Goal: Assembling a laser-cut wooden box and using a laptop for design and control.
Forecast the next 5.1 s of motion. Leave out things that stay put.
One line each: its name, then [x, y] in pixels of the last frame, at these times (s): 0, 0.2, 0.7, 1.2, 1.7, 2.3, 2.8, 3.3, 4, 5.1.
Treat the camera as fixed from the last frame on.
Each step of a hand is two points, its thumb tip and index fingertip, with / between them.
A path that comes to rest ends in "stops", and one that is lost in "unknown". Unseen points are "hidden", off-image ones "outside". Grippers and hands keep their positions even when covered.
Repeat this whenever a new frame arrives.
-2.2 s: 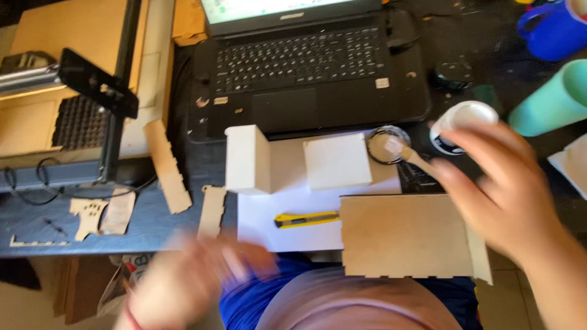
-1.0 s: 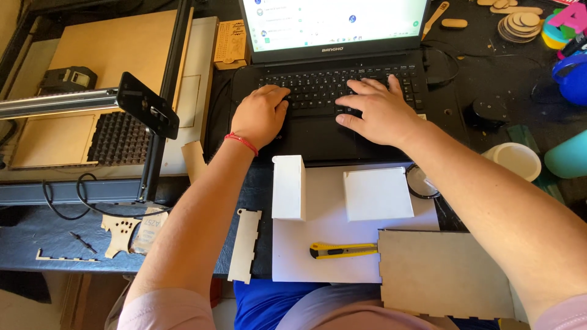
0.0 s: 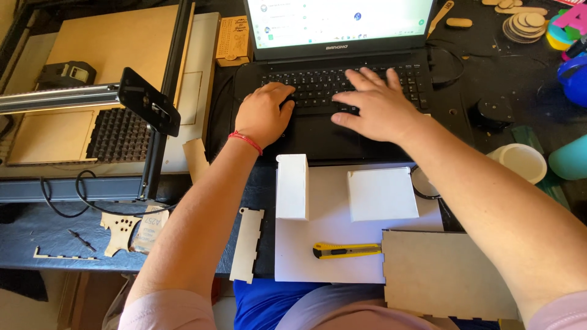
left hand: [292, 103]/[293, 90] [292, 104]/[293, 90] [292, 105]/[294, 91] [289, 101]/[292, 89] [294, 107]/[293, 90] [297, 109]/[294, 93] [311, 103]/[316, 85] [301, 101]/[304, 78] [307, 94]/[304, 75] [298, 103]/[297, 92]
right hand: [333, 118]/[338, 100] [346, 110]/[350, 87] [338, 112]/[344, 85] [341, 112]/[348, 94] [342, 109]/[347, 88] [341, 108]/[347, 86] [343, 106]/[352, 83] [332, 107]/[337, 83] [343, 101]/[347, 91] [350, 105]/[351, 87]

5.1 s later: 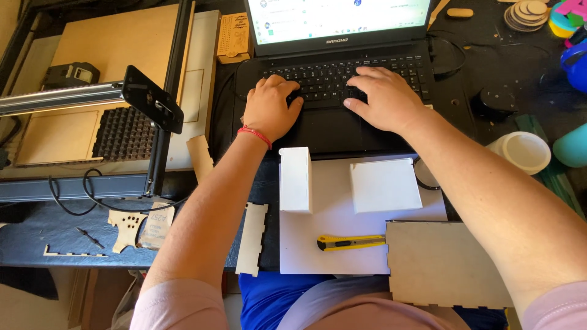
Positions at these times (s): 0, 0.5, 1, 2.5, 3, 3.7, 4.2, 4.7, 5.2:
left hand: [298, 100]/[297, 89] [296, 100]/[295, 91] [292, 102]/[293, 93] [315, 101]/[308, 74] [303, 96]/[299, 76] [306, 95]/[311, 76] [304, 101]/[296, 93] [311, 98]/[309, 86] [305, 93]/[300, 80]
right hand: [350, 101]/[350, 83] [316, 100]/[320, 78] [354, 101]/[361, 77] [344, 97]/[350, 76] [343, 95]/[354, 76] [329, 111]/[327, 100] [343, 96]/[349, 80] [332, 103]/[336, 87] [330, 113]/[332, 94]

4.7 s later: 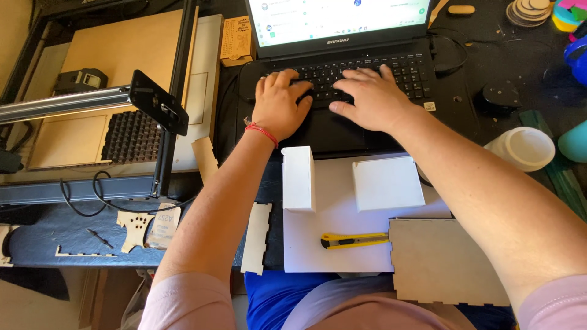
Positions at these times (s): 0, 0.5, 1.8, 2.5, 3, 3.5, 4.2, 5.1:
partly assembled brown wooden box: [454, 262] [454, 262] [454, 262] [473, 256] outside outside outside outside
left hand: [311, 98]/[310, 86] [305, 94]/[300, 81] [370, 317]/[372, 301] [449, 232]/[450, 227] outside outside outside outside
right hand: [332, 103]/[336, 87] [330, 112]/[332, 94] outside [491, 313]/[461, 306] outside outside outside outside

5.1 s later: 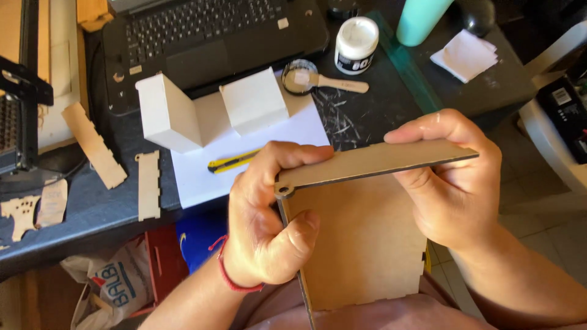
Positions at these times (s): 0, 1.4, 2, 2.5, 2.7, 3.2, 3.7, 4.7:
partly assembled brown wooden box: [362, 225] [365, 201] [400, 202] [421, 172] [396, 173] [378, 169] [414, 150] [366, 141]
left hand: [313, 214]/[323, 156] [379, 247]/[387, 245] [352, 255]/[345, 265] [355, 269]/[340, 287] [342, 272]/[363, 221] [337, 250]/[353, 214] [285, 253]/[310, 245] [318, 172]/[323, 191]
right hand: [395, 158]/[395, 141] [375, 225]/[363, 198] [414, 236]/[386, 206] [400, 232]/[375, 223] [384, 254]/[351, 232] [361, 256]/[334, 221] [462, 179]/[487, 113] [400, 160]/[402, 162]

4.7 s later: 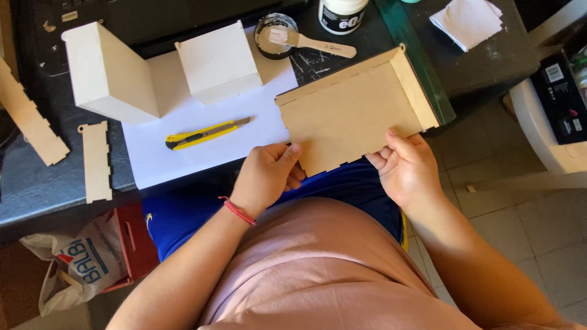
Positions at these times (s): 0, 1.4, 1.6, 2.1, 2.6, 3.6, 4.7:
partly assembled brown wooden box: [353, 112] [387, 107] [386, 109] [397, 103] [370, 97] [364, 96] [370, 103]
left hand: [298, 145]/[303, 168] [361, 70]/[346, 74] [368, 66]/[366, 73] [389, 53]/[367, 63] [131, 115]/[129, 96] [62, 237]/[62, 217] [105, 234]/[104, 216]
right hand: [388, 134]/[391, 136] [374, 128]/[364, 126] [375, 130]/[367, 121] [375, 126]/[368, 119] [366, 122]/[363, 124] [371, 118]/[369, 128] [359, 198]/[353, 207]

